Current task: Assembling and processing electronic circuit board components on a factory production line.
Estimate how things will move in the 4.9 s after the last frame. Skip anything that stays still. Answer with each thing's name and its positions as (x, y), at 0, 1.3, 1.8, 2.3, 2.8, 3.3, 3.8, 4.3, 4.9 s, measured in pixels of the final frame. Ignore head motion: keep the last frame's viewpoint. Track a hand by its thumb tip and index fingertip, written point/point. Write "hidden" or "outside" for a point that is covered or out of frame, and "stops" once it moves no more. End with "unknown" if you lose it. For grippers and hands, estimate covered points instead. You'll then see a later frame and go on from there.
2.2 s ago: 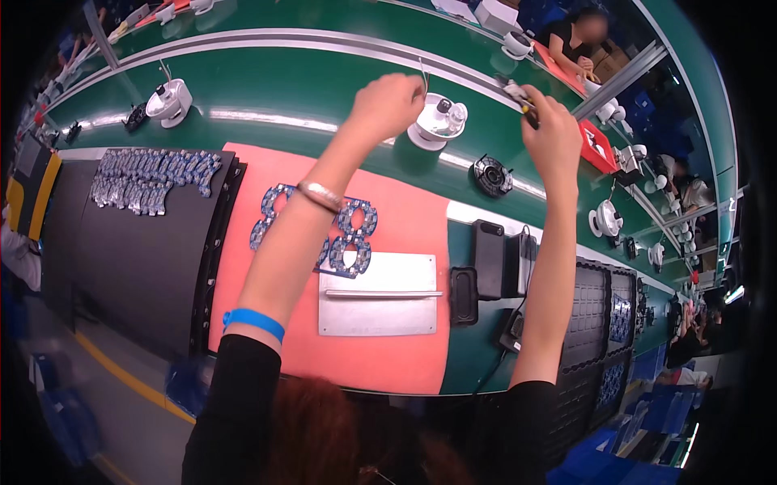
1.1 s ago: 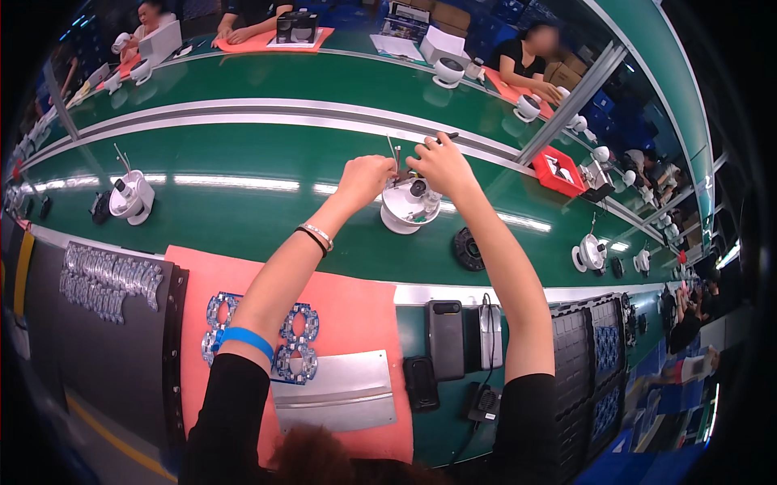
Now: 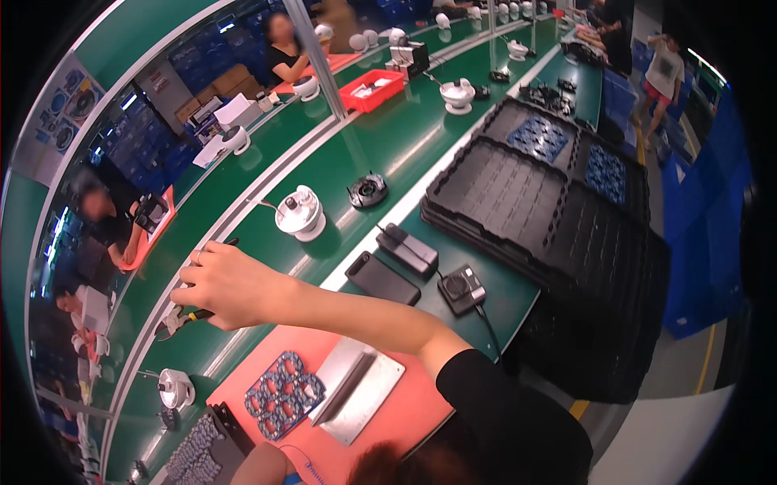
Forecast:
black and yellow cutting pliers: (180, 319) (286, 291) (264, 295) (246, 365) (271, 306) (261, 312) (262, 307) (279, 285) (291, 275)
right hand: (203, 313)/(186, 299) (275, 303)/(266, 289) (257, 309)/(244, 297) (243, 390)/(229, 377) (253, 326)/(252, 312) (248, 333)/(251, 315) (251, 323)/(249, 314) (267, 299)/(266, 291) (277, 291)/(275, 283)

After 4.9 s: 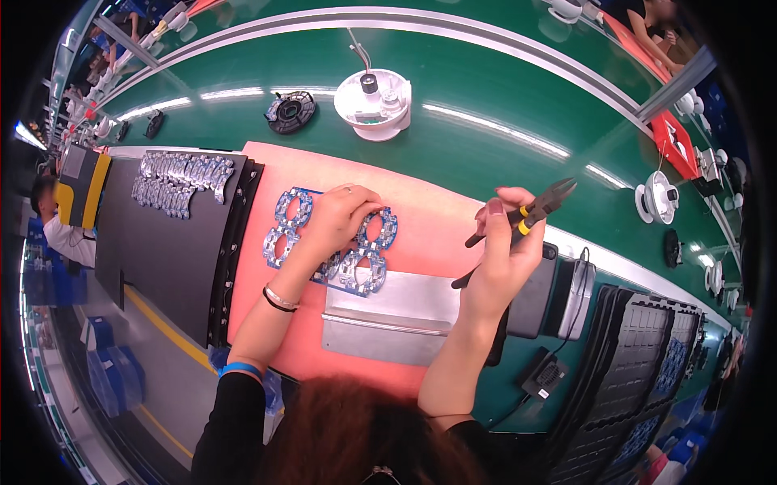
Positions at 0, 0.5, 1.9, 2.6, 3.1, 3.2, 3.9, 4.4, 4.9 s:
black and yellow cutting pliers: (529, 216) (529, 216) (444, 200) (461, 191) (475, 203) (493, 214) (526, 197) (494, 221) (632, 123)
left hand: (380, 209)/(377, 204) (386, 210)/(379, 201) (336, 235)/(334, 234) (361, 221)/(358, 219) (361, 231)/(355, 231) (367, 234)/(361, 236) (208, 376)/(206, 370) (265, 350)/(263, 335) (550, 149)/(558, 131)
right hand: (494, 202)/(501, 190) (494, 204)/(501, 192) (430, 197)/(447, 177) (449, 194)/(471, 177) (458, 202)/(479, 179) (480, 198)/(485, 188) (498, 188)/(500, 168) (467, 211)/(485, 179) (643, 132)/(644, 117)

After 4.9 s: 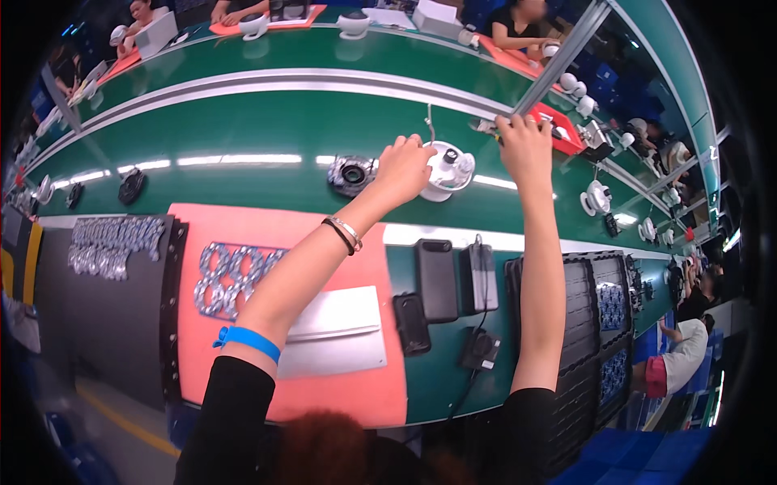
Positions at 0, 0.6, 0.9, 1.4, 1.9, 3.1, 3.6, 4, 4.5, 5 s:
black and yellow cutting pliers: (495, 129) (475, 148) (474, 152) (485, 154) (574, 67) (481, 233) (466, 209) (463, 208) (457, 204) (450, 201)
left hand: (429, 168)/(433, 152) (448, 149)/(449, 147) (454, 148)/(454, 147) (466, 147)/(465, 147) (362, 15)/(387, 15) (282, 293)/(281, 279) (283, 284)/(281, 279) (251, 284)/(254, 279) (277, 298)/(274, 289) (282, 294)/(279, 291)
right hand: (506, 132)/(504, 120) (480, 147)/(476, 143) (485, 152)/(480, 148) (498, 155)/(495, 152) (538, 56)/(535, 30) (445, 202)/(452, 174) (434, 185)/(438, 164) (432, 186)/(434, 167) (425, 182)/(428, 164) (423, 184)/(424, 166)

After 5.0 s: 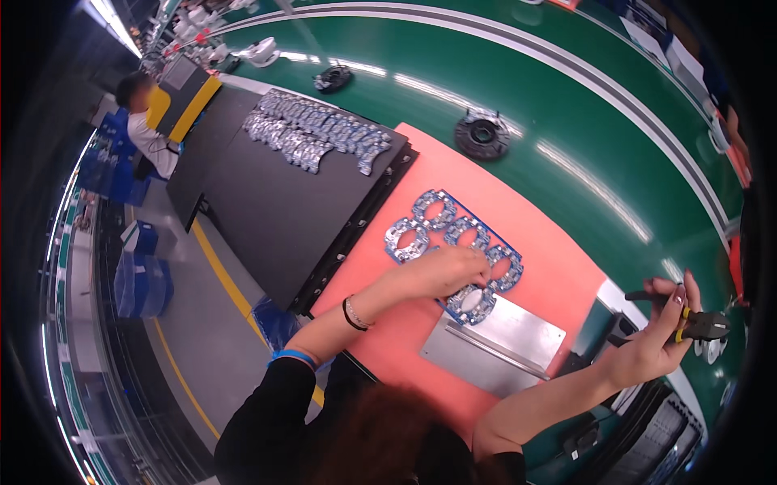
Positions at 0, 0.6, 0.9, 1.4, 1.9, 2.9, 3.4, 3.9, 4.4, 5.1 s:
black and yellow cutting pliers: (686, 324) (684, 313) (685, 314) (686, 315) (690, 318) (647, 279) (645, 278) (645, 267) (628, 252) (635, 258)
left hand: (484, 284)/(482, 278) (472, 283)/(481, 274) (477, 277)/(478, 275) (427, 225)/(445, 224) (468, 318)/(470, 307) (442, 302)/(447, 296) (437, 298)/(439, 292) (442, 304)/(451, 296) (444, 305)/(450, 297) (438, 302)/(442, 294)

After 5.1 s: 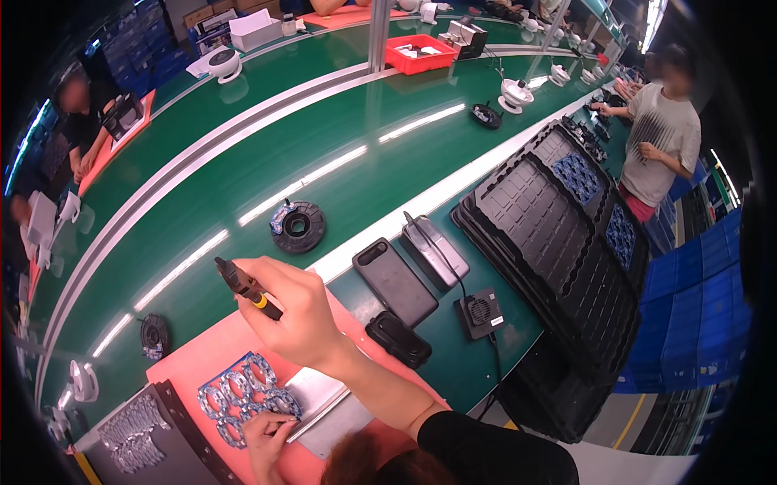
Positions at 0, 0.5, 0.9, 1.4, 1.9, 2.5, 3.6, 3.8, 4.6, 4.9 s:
black and yellow cutting pliers: (251, 291) (261, 284) (264, 291) (317, 250) (305, 262) (257, 289) (269, 269) (286, 260) (219, 301) (214, 303)
left hand: (293, 422)/(287, 418) (290, 422)/(286, 417) (277, 428)/(272, 426) (216, 418)/(228, 431) (230, 386)/(221, 377) (211, 385)/(213, 380) (253, 403)/(246, 397) (249, 396)/(241, 391) (232, 401)/(232, 398) (221, 399)/(225, 403)
right hand: (241, 292)/(233, 265) (249, 286)/(239, 258) (251, 292)/(241, 264) (276, 247)/(263, 227) (267, 258)/(255, 238) (247, 286)/(229, 265) (240, 276)/(230, 260) (256, 265)/(240, 249) (222, 309)/(212, 283) (215, 311)/(204, 284)

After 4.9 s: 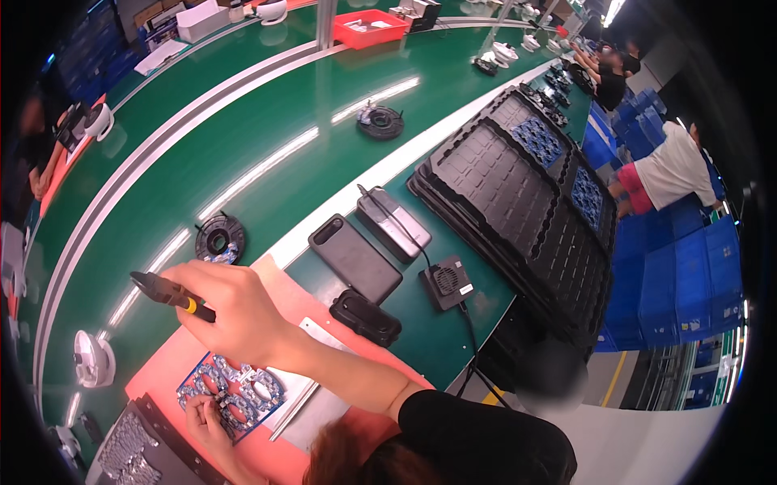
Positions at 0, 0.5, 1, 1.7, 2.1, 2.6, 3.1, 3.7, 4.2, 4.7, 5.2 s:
black and yellow cutting pliers: (180, 298) (196, 294) (233, 262) (220, 265) (213, 294) (198, 302) (195, 299) (189, 304) (193, 323) (209, 276) (213, 276)
blue six-ring circuit board panel: (231, 395) (229, 391) (229, 391) (217, 406) (219, 402) (220, 400) (213, 409) (214, 406) (211, 413) (210, 425) (216, 416)
left hand: (204, 399)/(209, 401) (163, 425)/(171, 430) (208, 415)/(213, 413) (229, 409)/(219, 402) (228, 408)/(224, 405) (223, 404)/(222, 405) (172, 441)/(180, 445) (190, 425)/(208, 434) (258, 437)/(249, 431) (261, 432)/(247, 424) (263, 418)/(257, 414)
right hand: (182, 307)/(168, 281) (190, 300)/(175, 274) (206, 268)/(189, 257) (192, 272)/(180, 257) (193, 305)/(177, 279) (189, 305)/(169, 287) (186, 304)/(168, 282) (185, 308)/(167, 284) (177, 320)/(158, 308) (184, 285)/(171, 271) (190, 287)/(178, 274)

